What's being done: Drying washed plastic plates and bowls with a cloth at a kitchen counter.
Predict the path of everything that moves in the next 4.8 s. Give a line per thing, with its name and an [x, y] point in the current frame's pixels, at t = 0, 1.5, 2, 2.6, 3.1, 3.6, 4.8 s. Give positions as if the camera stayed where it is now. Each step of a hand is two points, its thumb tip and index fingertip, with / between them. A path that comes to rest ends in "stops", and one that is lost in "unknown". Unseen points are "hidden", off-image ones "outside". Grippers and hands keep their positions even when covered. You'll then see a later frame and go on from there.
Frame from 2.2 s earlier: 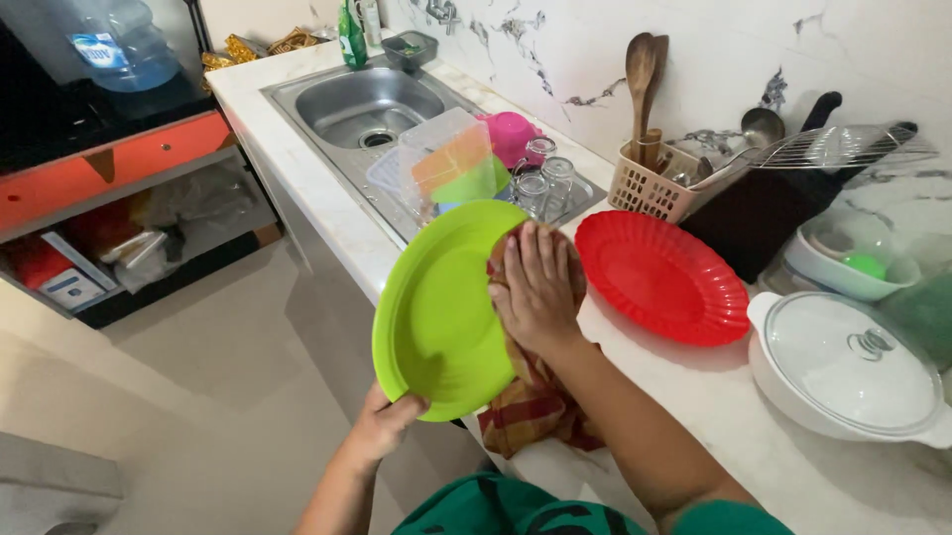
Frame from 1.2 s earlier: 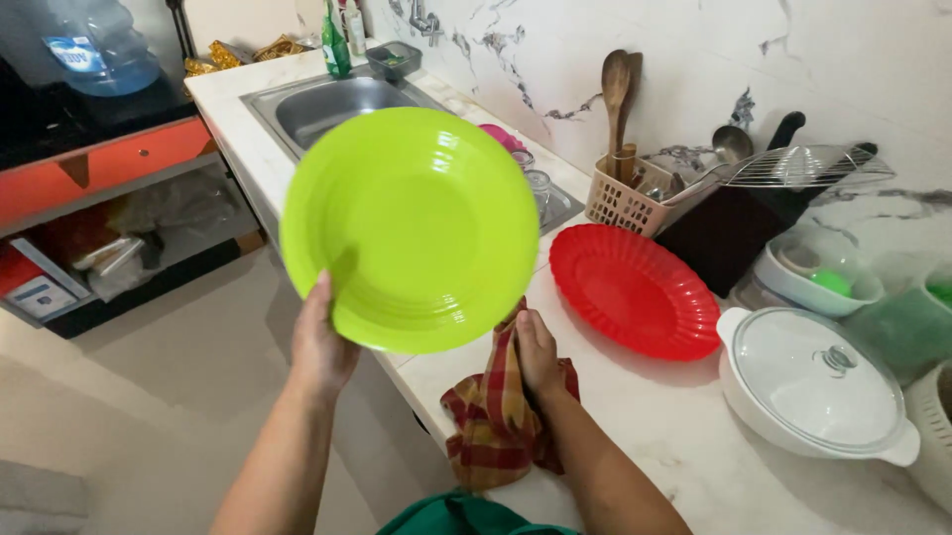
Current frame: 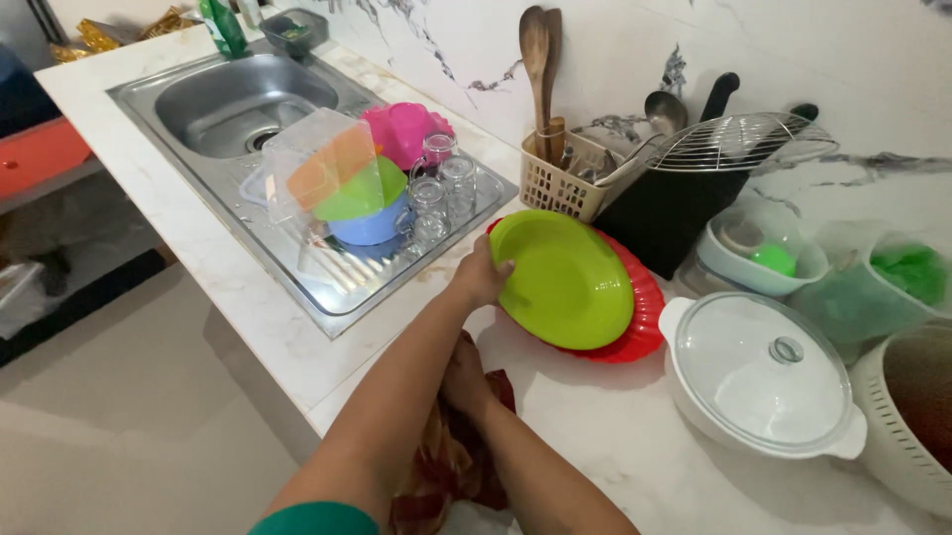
pink scalloped plastic bowl: [409, 128] [409, 128] [418, 123] [390, 58] outside [229, 7] [389, 204]
red and yellow checked cloth: [454, 453] [479, 302] [464, 299] [446, 295] [467, 275] [444, 273] [370, 360]
left hand: [511, 260]/[488, 233] [311, 115]/[324, 120] [389, 108]/[395, 124] [365, 48]/[369, 59] outside/[268, 10] [224, 16]/[235, 37] [348, 254]/[353, 270]
right hand: [432, 342]/[427, 330] [471, 320]/[483, 295] unknown

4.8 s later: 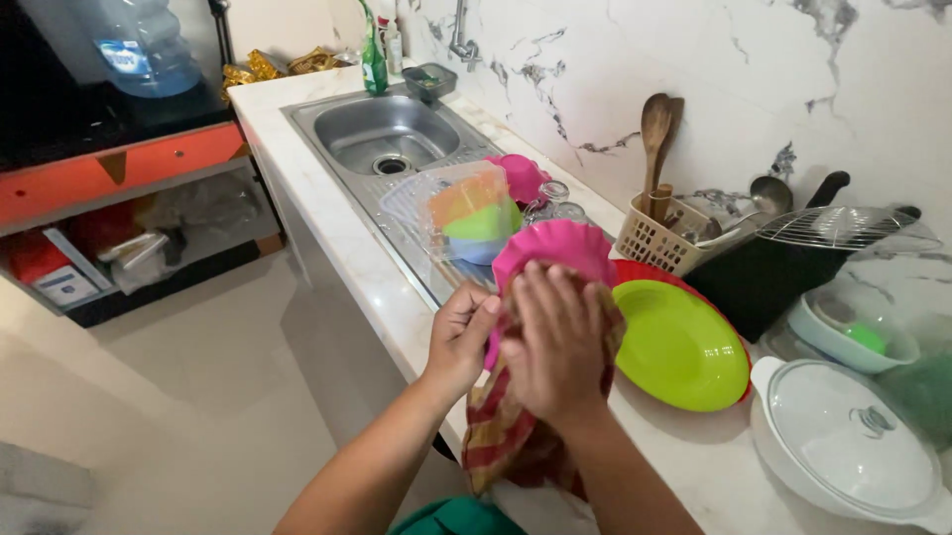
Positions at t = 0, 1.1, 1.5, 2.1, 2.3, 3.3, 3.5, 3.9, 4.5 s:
pink scalloped plastic bowl: [547, 275] [522, 376] [540, 341] [513, 360] [520, 361] [511, 375] [501, 406] [507, 398] [544, 390]
red and yellow checked cloth: [524, 401] [525, 457] [535, 442] [520, 477] [522, 473] [527, 474] [541, 465] [538, 469] [548, 489]
left hand: [496, 305]/[495, 318] [502, 394]/[494, 402] [471, 353]/[475, 375] [437, 345]/[440, 371] [483, 366]/[475, 391] [433, 351]/[438, 369] [477, 383]/[459, 397] [433, 365]/[433, 383] [480, 393]/[519, 385]
right hand: [523, 330]/[542, 273] [537, 349]/[574, 292] [502, 405]/[504, 364] [552, 405]/[576, 335] [512, 388]/[531, 320] [569, 375]/[599, 320] [542, 364]/[564, 293] [589, 347]/[592, 315] [551, 453]/[570, 433]

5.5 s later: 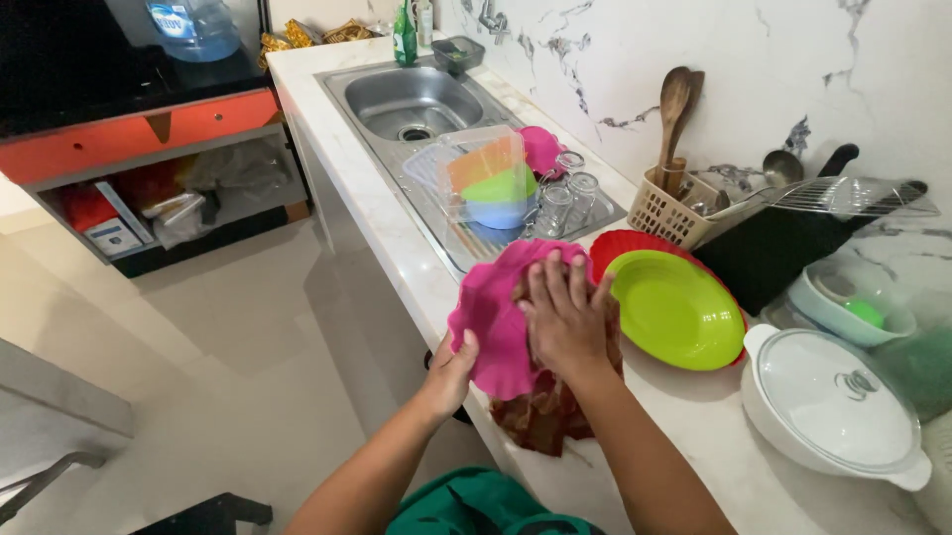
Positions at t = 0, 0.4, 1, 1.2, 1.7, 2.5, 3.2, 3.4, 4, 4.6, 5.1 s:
pink scalloped plastic bowl: [513, 318] [528, 321] [542, 320] [494, 316] [493, 308] [524, 331] [511, 322] [511, 370] [504, 360] [514, 366] [509, 346]
red and yellow checked cloth: [550, 389] [548, 401] [564, 359] [550, 373] [557, 369] [559, 370] [540, 388] [556, 381] [554, 378] [560, 393] [563, 377]
left hand: [467, 331]/[486, 305] [488, 336]/[497, 307] [480, 348]/[500, 324] [435, 339]/[466, 317] [447, 346]/[470, 322] [492, 354]/[509, 333] [462, 339]/[480, 302] [499, 356]/[514, 322] [491, 366]/[507, 325] [486, 370]/[499, 333] [455, 343]/[486, 326]
right hand: [516, 312]/[528, 271] [518, 325]/[529, 280] [507, 349]/[510, 311] [491, 395]/[502, 328] [484, 396]/[504, 319] [513, 352]/[534, 290] [502, 361]/[508, 319] [521, 340]/[518, 321] [522, 313]/[558, 270] [559, 313]/[582, 308] [524, 331]/[561, 275]

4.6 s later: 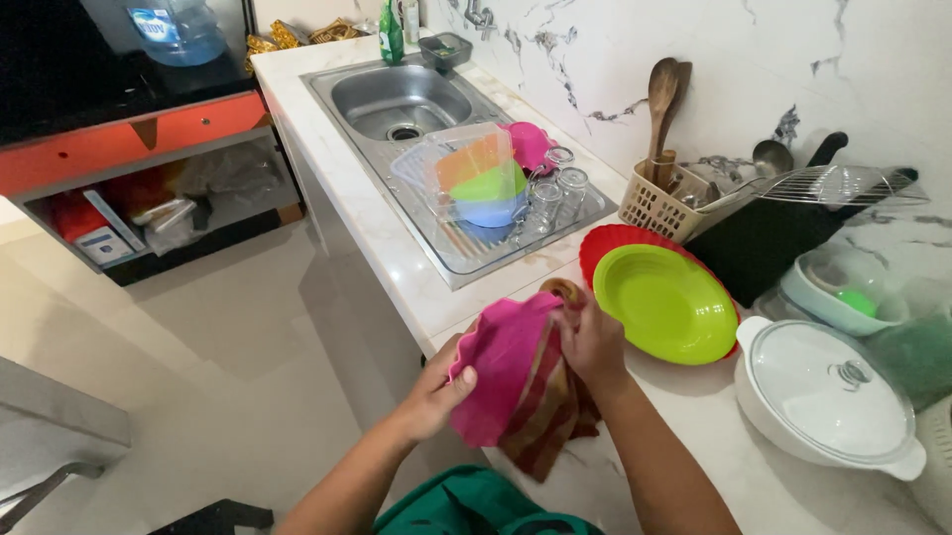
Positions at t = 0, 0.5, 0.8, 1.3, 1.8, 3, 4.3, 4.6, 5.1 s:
pink scalloped plastic bowl: [506, 366] [502, 345] [486, 323] [493, 319] [508, 291] [476, 293] [485, 316] [489, 356] [487, 335]
red and yellow checked cloth: [553, 392] [555, 377] [540, 383] [569, 371] [538, 374] [529, 395] [548, 366] [540, 378] [569, 351]
left hand: [477, 371]/[491, 333] [447, 343]/[479, 326] [427, 339]/[451, 314] [426, 341]/[454, 324] [435, 319]/[469, 301] [429, 310]/[446, 294] [449, 357]/[463, 328] [464, 394]/[484, 321] [431, 335]/[466, 328]
right hand: [552, 312]/[576, 306] [516, 330]/[553, 273] [505, 354]/[511, 304] [638, 293]/[625, 281] [452, 396]/[468, 321] [540, 370]/[546, 361] [598, 271]/[602, 251] [520, 300]/[540, 271] [618, 262]/[635, 248]

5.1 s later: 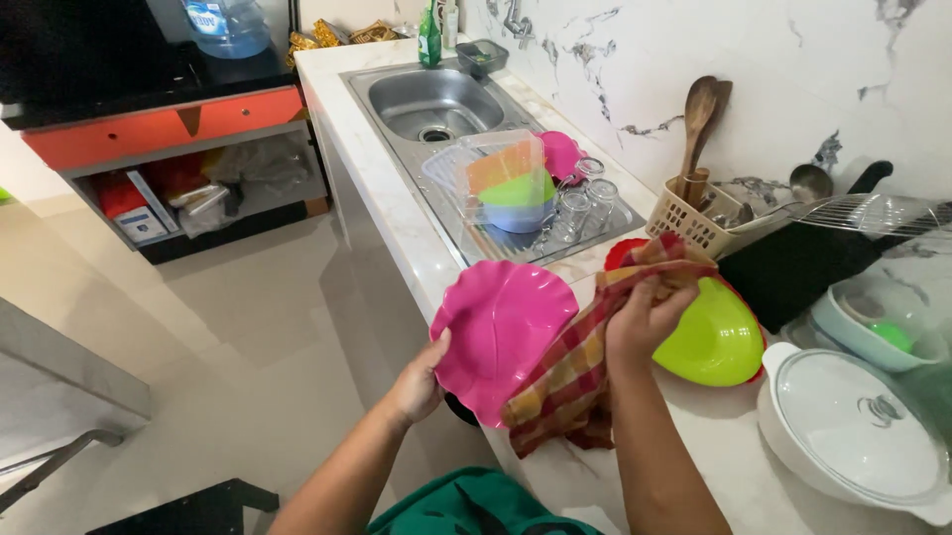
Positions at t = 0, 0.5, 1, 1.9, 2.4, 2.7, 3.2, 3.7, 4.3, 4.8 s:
pink scalloped plastic bowl: [501, 336] [517, 294] [487, 282] [496, 291] [479, 277] [474, 277] [501, 305] [485, 297] [530, 320] [544, 272]
red and yellow checked cloth: [583, 357] [538, 375] [534, 381] [542, 370] [535, 364] [541, 377] [557, 393] [594, 353] [538, 340] [536, 405]
left hand: [446, 332]/[480, 327] [454, 317]/[484, 294] [416, 307]/[443, 278] [421, 317]/[454, 283] [404, 311]/[437, 274] [390, 312]/[427, 278] [422, 348]/[450, 300] [399, 311]/[443, 286] [461, 342]/[493, 309] [410, 302]/[427, 253]
right hand: [639, 270]/[656, 257] [464, 381]/[471, 313] [511, 347]/[528, 320] [528, 335]/[556, 281] [491, 371]/[529, 309] [557, 328]/[571, 290] [582, 278]/[577, 272] [678, 298]/[673, 274] [473, 363]/[494, 287] [530, 321]/[537, 304]

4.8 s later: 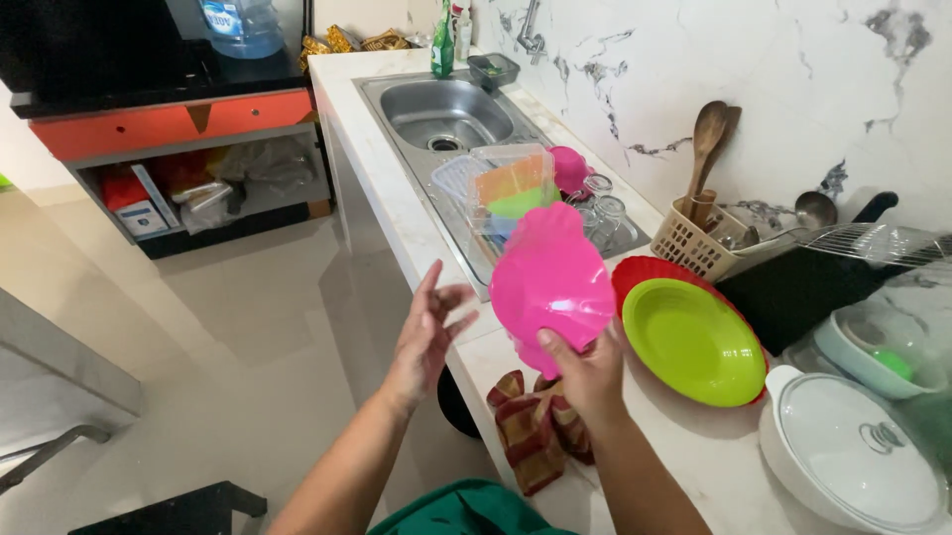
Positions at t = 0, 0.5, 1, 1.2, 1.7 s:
pink scalloped plastic bowl: [552, 288] [520, 281] [526, 253] [616, 300] [654, 332]
red and yellow checked cloth: [535, 428] [535, 428] [531, 411] [506, 420] [506, 424]
left hand: [420, 314]/[437, 264] [434, 282]/[463, 269] [518, 296]/[510, 259] [577, 357]/[622, 330] [629, 373]/[668, 369]
right hand: [537, 337]/[544, 320] [576, 293]/[570, 285] [515, 340]/[519, 334] [495, 351]/[500, 335] [478, 338]/[487, 331]

